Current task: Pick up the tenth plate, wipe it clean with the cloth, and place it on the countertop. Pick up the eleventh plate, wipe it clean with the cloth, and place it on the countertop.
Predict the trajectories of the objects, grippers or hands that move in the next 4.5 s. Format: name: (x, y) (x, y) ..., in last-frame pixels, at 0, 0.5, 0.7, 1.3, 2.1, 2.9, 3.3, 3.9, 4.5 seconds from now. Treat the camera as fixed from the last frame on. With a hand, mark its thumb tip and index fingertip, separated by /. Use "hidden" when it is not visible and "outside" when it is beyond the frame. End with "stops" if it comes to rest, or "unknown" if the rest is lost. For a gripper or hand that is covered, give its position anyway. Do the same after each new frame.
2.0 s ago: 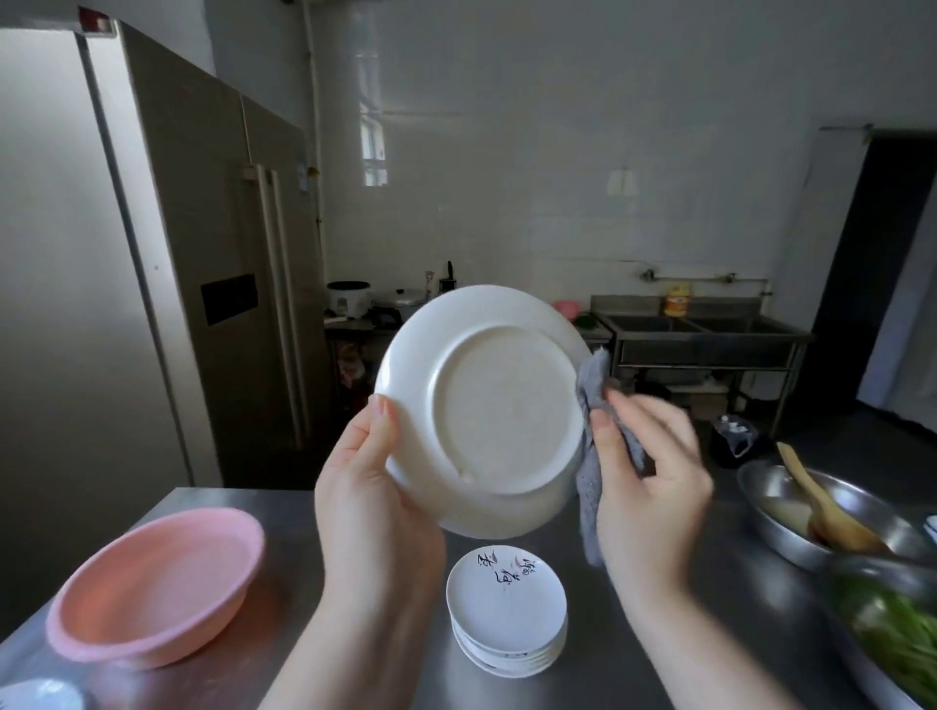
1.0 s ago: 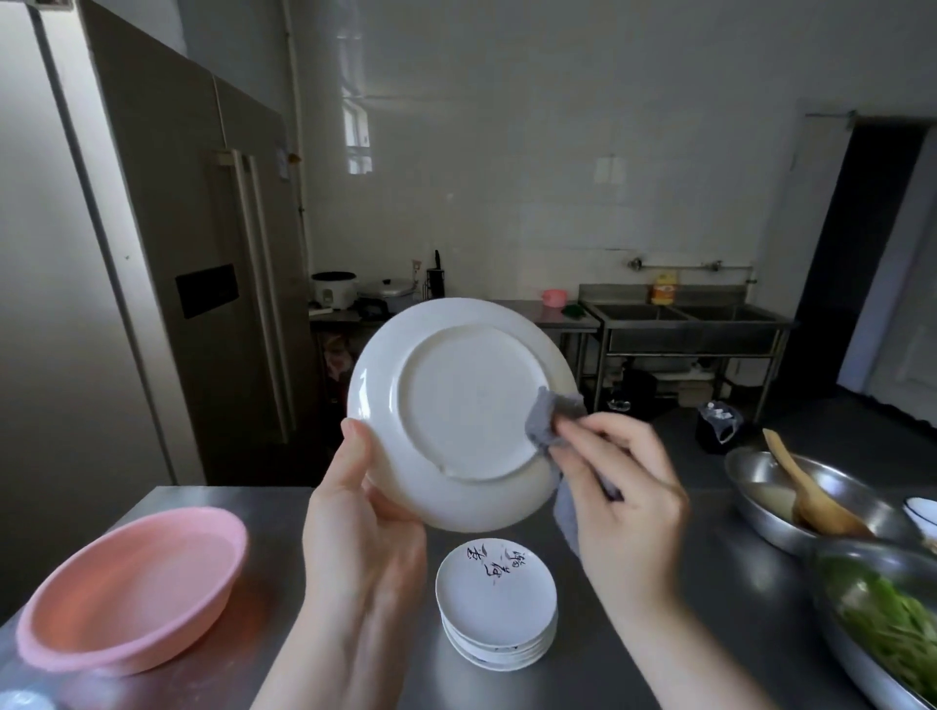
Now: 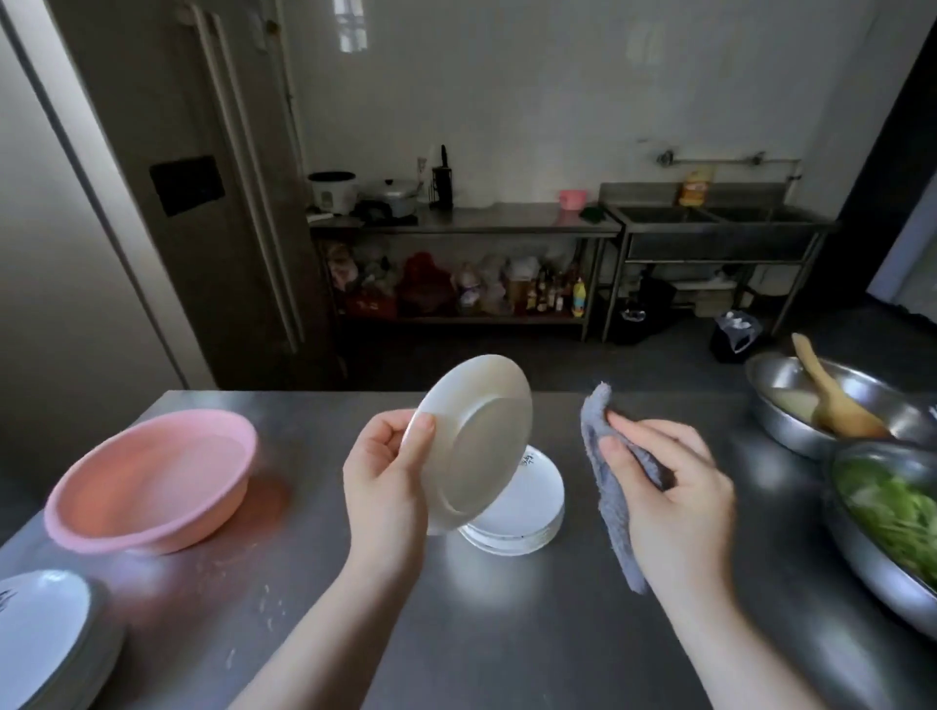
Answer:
gray cloth: (613, 480) (629, 560) (636, 567) (615, 578) (535, 638) outside outside outside (79, 703)
white plate with calligraphy: (471, 442) (494, 459) (493, 475) (503, 490) (507, 480) stops
white plate with calligraphy: (29, 637) (29, 637) (29, 637) (29, 637) (29, 637) (29, 637) outside outside outside
left hand: (426, 415)/(433, 427) (515, 462)/(510, 464) (511, 478)/(506, 480) (536, 533)/(532, 526) (321, 696)/(330, 675) outside outside outside outside
right hand: (606, 440)/(608, 414) (625, 529)/(620, 507) (633, 538)/(630, 515) (608, 551)/(607, 526) (518, 611)/(515, 592) outside outside (9, 706)/outside (84, 673)/(69, 661)

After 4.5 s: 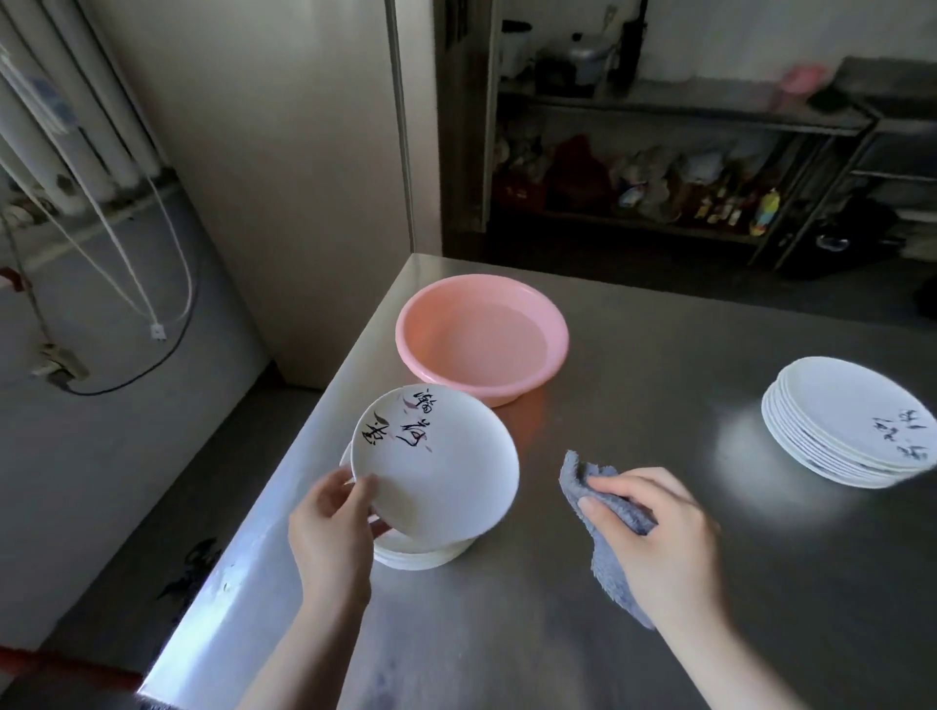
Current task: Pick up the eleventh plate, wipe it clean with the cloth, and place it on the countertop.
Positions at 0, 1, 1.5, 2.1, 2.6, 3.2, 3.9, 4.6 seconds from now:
gray cloth: (605, 530) outside outside outside outside (887, 609) (867, 603) (878, 597)
white plate with calligraphy: (435, 463) (908, 691) (909, 693) (900, 692) (898, 692) (895, 695) (875, 686) (882, 674)
left hand: (367, 483)/(374, 468) (852, 704)/(854, 688) (829, 656)/(820, 629) (807, 641)/(811, 634) (810, 603)/(813, 597) (814, 634)/(797, 615) (806, 601)/(819, 593) (803, 599)/(795, 596)
right hand: (586, 504)/(586, 492) outside outside outside outside/(928, 619) (905, 619)/(885, 608) (884, 606)/(865, 599) (897, 600)/(875, 594)

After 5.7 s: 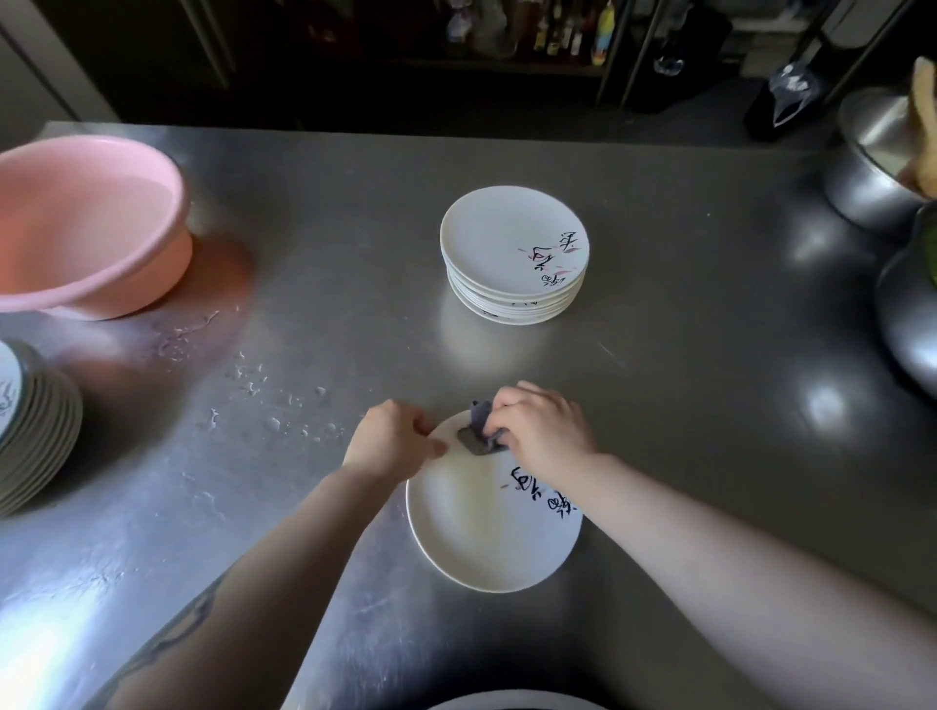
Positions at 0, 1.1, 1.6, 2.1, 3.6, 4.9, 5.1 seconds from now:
gray cloth: (480, 429) (506, 540) (556, 530) (586, 538) (451, 20) hidden hidden
white plate with calligraphy: (495, 499) (500, 484) (502, 491) (501, 485) (544, 70) outside (551, 34)
left hand: (438, 448)/(423, 445) (421, 464)/(412, 478) (420, 488)/(413, 492) (491, 593)/(487, 562) (264, 4)/(389, 26) unknown
right hand: (496, 433)/(483, 431) (510, 543)/(497, 536) (544, 519)/(534, 508) (580, 524)/(572, 507) (530, 82)/outside unknown

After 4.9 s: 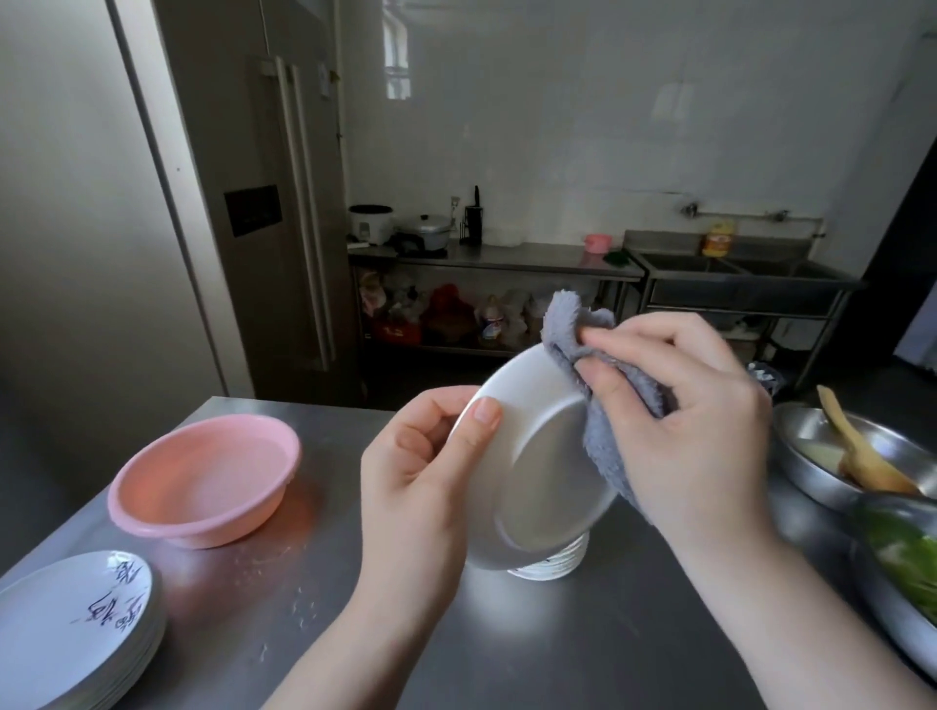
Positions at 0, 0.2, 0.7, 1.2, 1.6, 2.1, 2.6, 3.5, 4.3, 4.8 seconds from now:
gray cloth: (600, 388) (544, 412) (618, 392) (546, 490) (526, 463) (591, 459) (581, 378) (640, 588) (651, 598) (640, 607)
white plate with calligraphy: (536, 457) (526, 471) (527, 431) (547, 388) (545, 391) (525, 378) (533, 457) (507, 517) (531, 514) (531, 507)
left hand: (489, 406)/(505, 413) (487, 406)/(505, 408) (452, 394)/(472, 400) (477, 378)/(491, 385) (462, 381)/(484, 388) (423, 362)/(452, 353) (455, 418)/(466, 420) (474, 482)/(482, 493) (547, 527)/(545, 530) (552, 550)/(551, 546)
right hand: (582, 364)/(579, 334) (542, 390)/(533, 364) (611, 356)/(610, 331) (561, 466)/(558, 451) (540, 460)/(525, 448) (608, 453)/(599, 436) (581, 367)/(570, 348) (633, 552)/(634, 534) (645, 568)/(648, 553) (634, 579)/(636, 563)

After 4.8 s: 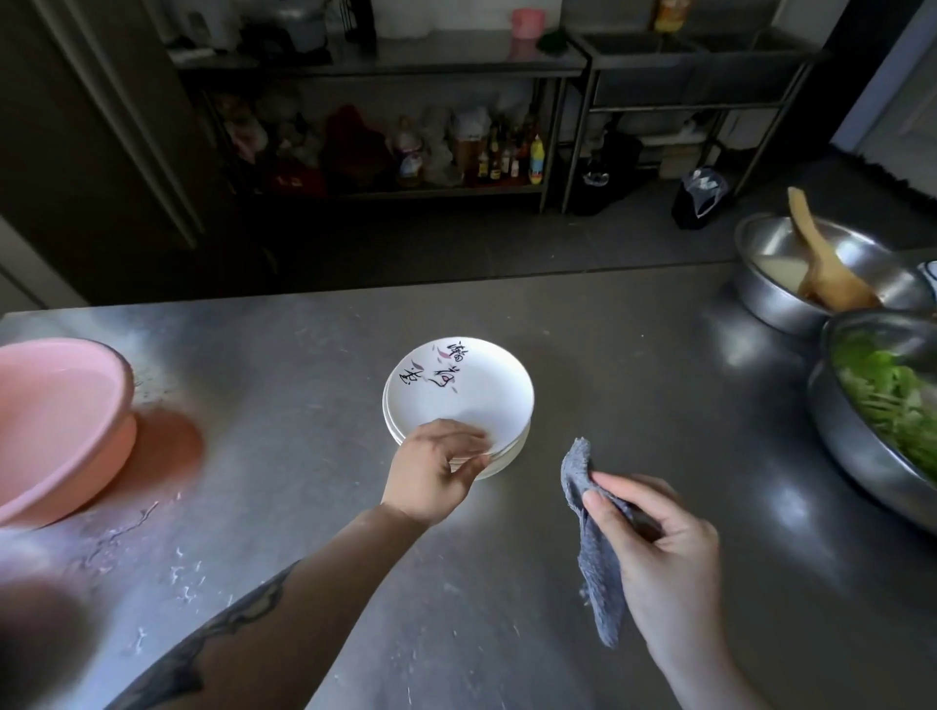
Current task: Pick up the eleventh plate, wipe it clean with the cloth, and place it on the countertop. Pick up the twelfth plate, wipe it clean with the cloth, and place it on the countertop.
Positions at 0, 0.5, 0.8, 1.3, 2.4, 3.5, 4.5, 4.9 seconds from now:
gray cloth: (594, 539) (531, 582) (324, 696) outside outside (442, 678) (413, 635) (409, 650)
left hand: (485, 456)/(484, 449) (356, 589)/(357, 566) outside outside outside outside/(358, 699) (375, 646)/(378, 641) (392, 655)/(378, 652)
right hand: (587, 499)/(590, 485) (513, 564)/(501, 557) (321, 701)/(291, 696) outside outside/(56, 709) (452, 672)/(436, 660) (442, 647)/(430, 650) (440, 668)/(424, 672)

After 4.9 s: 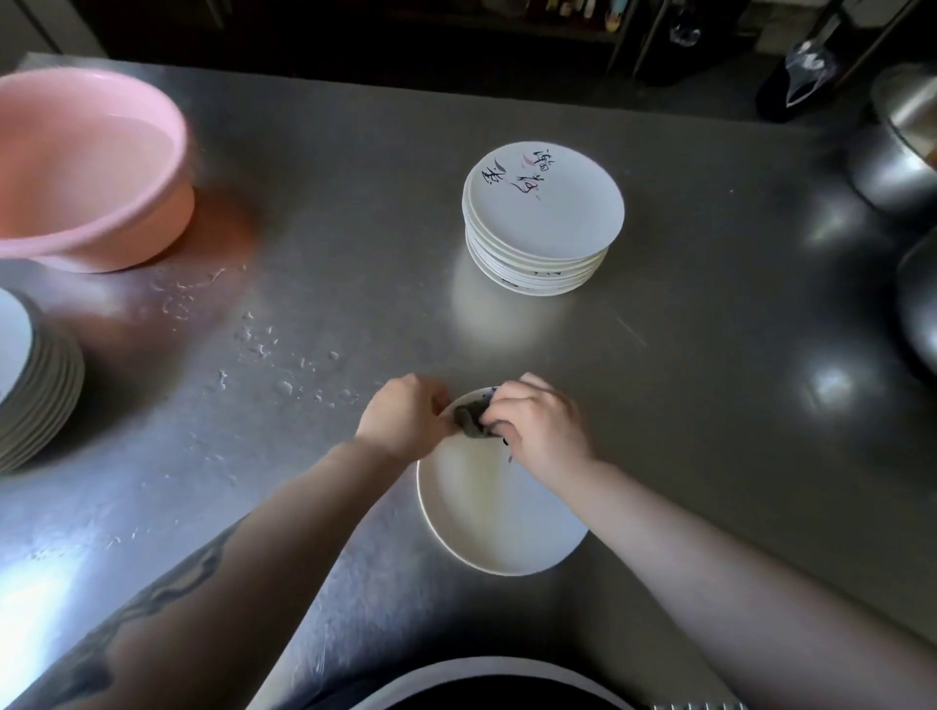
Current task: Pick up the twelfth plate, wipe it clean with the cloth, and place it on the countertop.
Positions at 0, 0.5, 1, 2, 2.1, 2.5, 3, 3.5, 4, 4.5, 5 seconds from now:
gray cloth: (474, 417) (480, 418) (498, 412) (514, 407) (496, 406) (530, 421) (550, 506) (590, 532) (617, 500) (636, 261) (502, 55)
white plate with calligraphy: (502, 482) (499, 483) (498, 475) (506, 471) (501, 469) (489, 446) (488, 453) (486, 449) (483, 419) (496, 249) (468, 31)
left hand: (456, 422)/(443, 418) (432, 429)/(426, 427) (436, 428)/(411, 446) (423, 451)/(404, 476) (438, 419)/(423, 418) (415, 418)/(403, 427) (401, 438)/(395, 418) (468, 541)/(474, 514) (473, 456)/(471, 450) (337, 215)/(371, 234) outside/(272, 24)
right hand: (501, 435)/(488, 434) (505, 430)/(493, 430) (516, 423)/(505, 421) (537, 416)/(523, 417) (519, 417)/(504, 416) (551, 422)/(530, 415) (540, 494)/(530, 485) (579, 504)/(575, 492) (602, 464)/(606, 455) (646, 242)/(642, 182) (607, 98)/(548, 13)

